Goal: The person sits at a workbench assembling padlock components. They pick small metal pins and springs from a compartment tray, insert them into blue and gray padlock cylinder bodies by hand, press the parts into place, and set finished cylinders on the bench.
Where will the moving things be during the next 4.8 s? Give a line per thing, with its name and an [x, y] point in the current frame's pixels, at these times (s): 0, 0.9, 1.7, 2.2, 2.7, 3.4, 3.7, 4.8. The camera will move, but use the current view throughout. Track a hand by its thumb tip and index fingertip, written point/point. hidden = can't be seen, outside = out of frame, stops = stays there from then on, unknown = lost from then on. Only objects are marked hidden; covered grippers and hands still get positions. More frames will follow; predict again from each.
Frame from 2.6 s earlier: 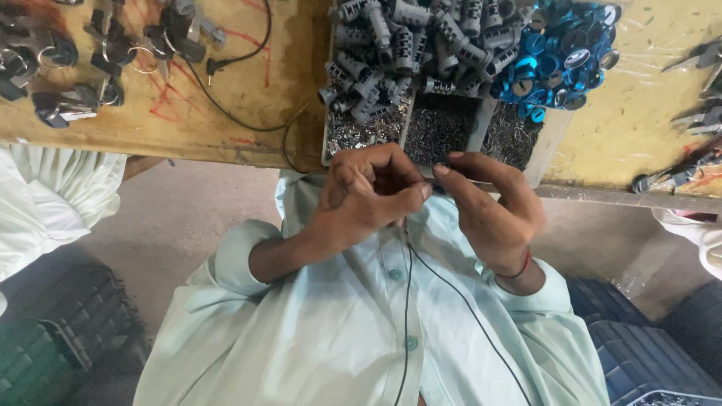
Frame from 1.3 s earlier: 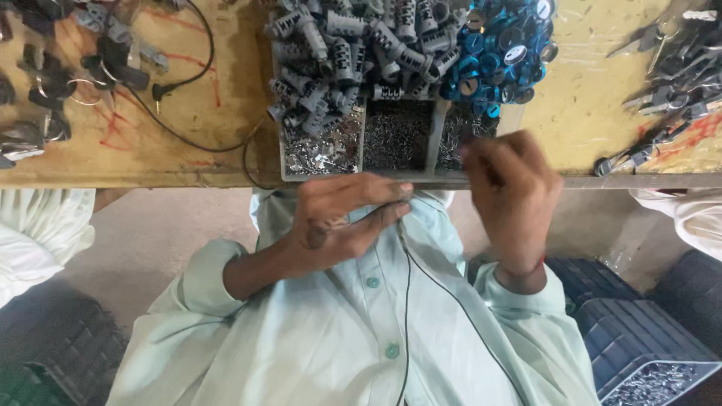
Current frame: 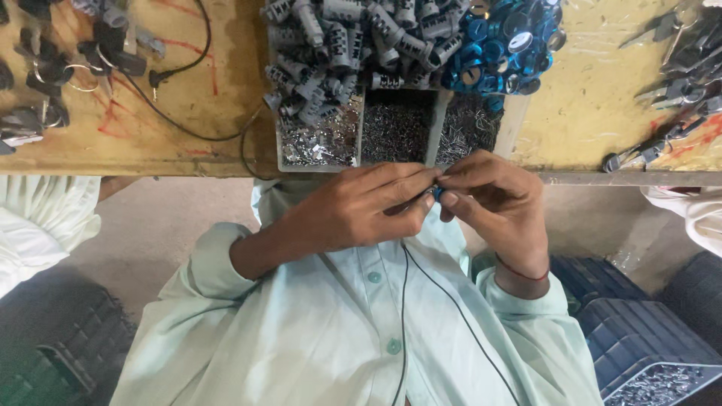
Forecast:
gray lock cylinder: [426, 194] [428, 180] [596, 66] [583, 66] stops
blue metal cap: [437, 193] [436, 181] [520, 125] [584, 81] stops
black-headed keys on a ring: hidden outside [587, 96] [582, 103] stops
left hand: [419, 207]/[416, 204] [429, 187]/[443, 163] [354, 166]/[351, 142] [345, 170]/[335, 156] [372, 163]/[372, 147] [406, 167]/[416, 146] [404, 167]/[413, 146] [400, 159]/[407, 139]
right hand: [448, 202]/[449, 188] [657, 96]/[655, 90] [562, 120]/[605, 69] [416, 146]/[415, 129] [408, 149]/[409, 134] [435, 155]/[422, 158] [432, 157]/[423, 158] [435, 144]/[428, 147]

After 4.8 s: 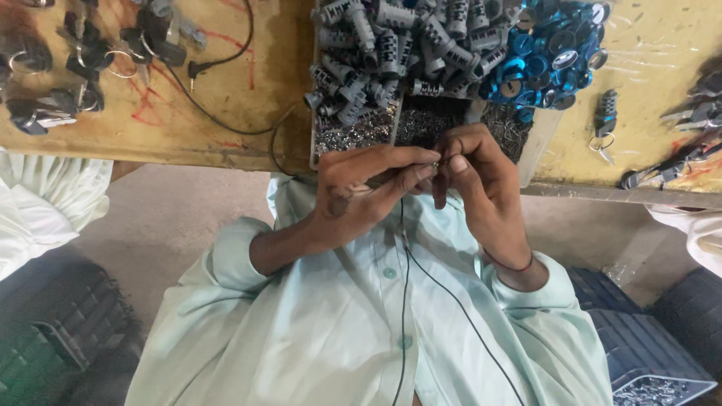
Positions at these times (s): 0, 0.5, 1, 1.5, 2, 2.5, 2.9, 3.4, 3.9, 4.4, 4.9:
gray lock cylinder: hidden hidden hidden hidden hidden hidden hidden [464, 176] [446, 176] [447, 188] [441, 182]
left hand: [422, 171]/[430, 153] [423, 171]/[431, 158] [449, 139]/[452, 129] [447, 147]/[451, 131] [461, 149]/[470, 138] [431, 196]/[441, 180] [431, 199]/[437, 191] [439, 196]/[438, 189] [438, 187]/[429, 180] [438, 200]/[423, 197] [433, 186]/[420, 185]
right hand: [456, 158]/[447, 160] [448, 162]/[435, 165] [488, 118]/[479, 94] [523, 113]/[531, 97] [486, 131]/[490, 138] [455, 184]/[455, 184] [484, 101]/[515, 75] [456, 186]/[467, 161] [458, 173]/[456, 163] [456, 191]/[456, 177] [449, 181]/[451, 173]

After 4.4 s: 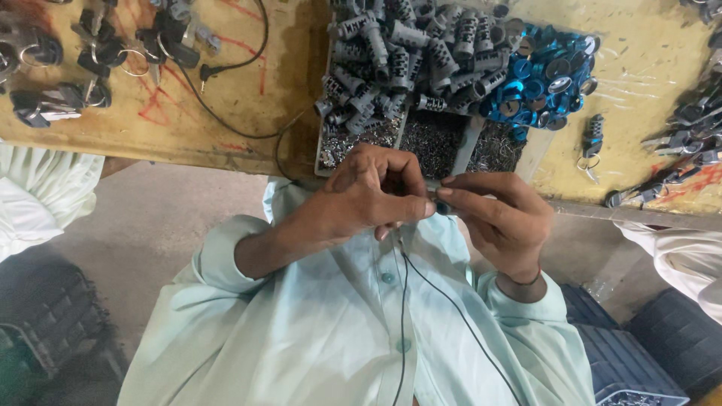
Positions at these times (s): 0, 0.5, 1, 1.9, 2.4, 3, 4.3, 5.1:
gray lock cylinder: [440, 202] [435, 195] [432, 194] [430, 201] [430, 198] [440, 220] hidden [429, 265]
blue metal cap: [520, 133] [520, 133] [520, 133] [520, 133] [520, 133] hidden [511, 178] [477, 199]
left hand: [432, 212]/[417, 209] [427, 200]/[415, 198] [421, 191]/[416, 187] [423, 201]/[410, 201] [423, 196]/[411, 195] [432, 232]/[435, 210] [435, 271]/[443, 257] [425, 275]/[429, 261]
right hand: [448, 205]/[449, 191] [442, 195]/[445, 188] [434, 201]/[450, 185] [437, 199]/[446, 192] [441, 196]/[450, 192] [517, 157]/[526, 147] [513, 169]/[520, 169] [484, 196]/[493, 190]

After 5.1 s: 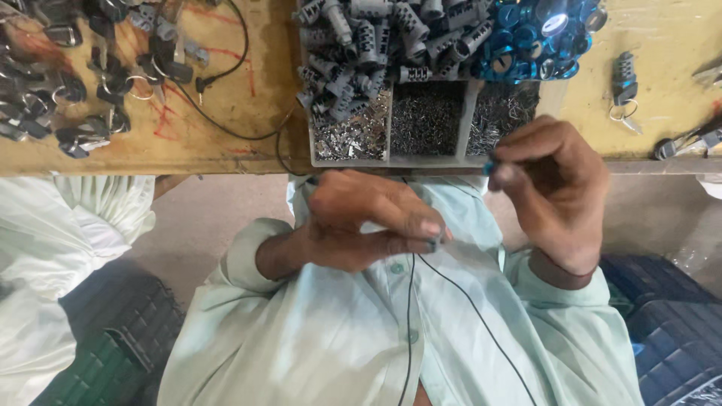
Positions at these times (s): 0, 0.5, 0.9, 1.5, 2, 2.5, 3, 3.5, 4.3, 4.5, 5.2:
gray lock cylinder: [625, 64] [625, 64] [625, 64] [625, 64] [625, 64] [625, 64] [625, 64] [625, 64] [623, 71] [620, 75] [504, 98]
blue metal cap: [625, 81] [625, 81] [625, 81] [625, 81] [625, 81] [625, 81] [625, 81] [625, 81] [629, 85] [626, 88] [441, 127]
black-headed keys on a ring: [624, 104] [624, 104] [624, 104] [624, 104] [624, 104] [624, 104] [624, 104] [624, 104] [636, 110] [638, 111] [456, 144]
gray lock cylinder: [432, 242] [437, 234] [441, 227] [444, 210] [447, 231] [448, 205] [453, 204] [436, 205] [443, 200] [440, 204] [426, 164]
blue metal cap: [491, 168] [454, 165] [481, 221] [455, 207] [507, 167] [474, 210] [478, 197] [446, 202] [457, 204] [452, 206] [440, 163]
left hand: [431, 254]/[430, 238] [435, 280]/[435, 266] [431, 236]/[435, 212] [442, 225]/[437, 202] [435, 249]/[433, 228] [433, 212]/[446, 208] [434, 208]/[443, 213] [433, 221]/[428, 209] [461, 208]/[460, 184] [456, 209]/[455, 185] [437, 180]/[434, 145]
right hand: [495, 164]/[504, 155] [446, 160]/[461, 155] [499, 216]/[507, 203] [458, 210]/[481, 207] [515, 159]/[529, 151] [488, 213]/[486, 190] [493, 202]/[486, 193] [460, 206]/[476, 176] [620, 130]/[640, 127] [640, 134]/[665, 130] [443, 192]/[480, 157]

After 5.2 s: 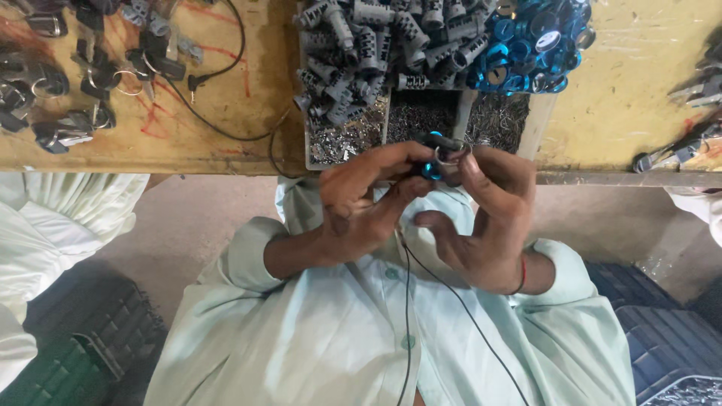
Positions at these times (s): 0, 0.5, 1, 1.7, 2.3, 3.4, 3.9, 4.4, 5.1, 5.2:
gray lock cylinder: [497, 109] [402, 124] [404, 135] hidden hidden hidden hidden hidden hidden hidden
blue metal cap: [434, 135] [416, 128] [416, 140] hidden hidden hidden hidden hidden hidden hidden
black-headed keys on a ring: [449, 152] [444, 158] [439, 163] hidden hidden hidden hidden hidden hidden hidden
gray lock cylinder: [419, 170] [429, 182] hidden hidden hidden hidden hidden hidden hidden hidden
left hand: [429, 186]/[427, 152] [426, 194]/[421, 158] [436, 211]/[427, 190] [397, 208]/[394, 181] [343, 165]/[355, 141] [431, 164]/[442, 146] [443, 173]/[451, 163] [437, 174]/[449, 159] [444, 175]/[446, 163] [444, 174]/[446, 165]
right hand: [433, 198]/[472, 165] [422, 185]/[468, 167] [451, 187]/[464, 178] [545, 47]/outside [438, 146]/[442, 127] [458, 157]/[448, 163] [469, 155]/[485, 132] [494, 120]/[510, 126] [508, 126]/[514, 125] [525, 127]/[527, 122]

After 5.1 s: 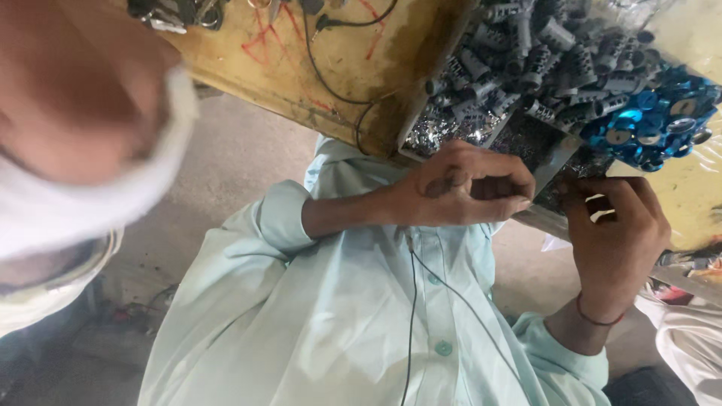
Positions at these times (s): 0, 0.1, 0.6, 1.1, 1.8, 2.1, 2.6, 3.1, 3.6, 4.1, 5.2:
gray lock cylinder: hidden hidden hidden hidden hidden hidden [585, 128] [548, 182] [532, 211] [520, 211] [501, 208]
left hand: [521, 210]/[522, 200] [522, 211]/[522, 202] [535, 206]/[536, 197] [534, 209]/[535, 200] [520, 209]/[529, 203] [521, 219]/[524, 211] [507, 228]/[504, 226] [486, 216]/[487, 214] [508, 229]/[512, 226] [509, 216]/[498, 207] [491, 202]/[484, 194]
right hand: [570, 187]/[576, 189] [583, 194]/[588, 191] [573, 197]/[581, 193] [579, 186]/[588, 188] [537, 222]/[539, 219] [524, 221]/[537, 217] [582, 144]/[604, 134] [534, 181]/[547, 170] [520, 217]/[540, 190] [537, 208]/[540, 202] [515, 207]/[523, 202]

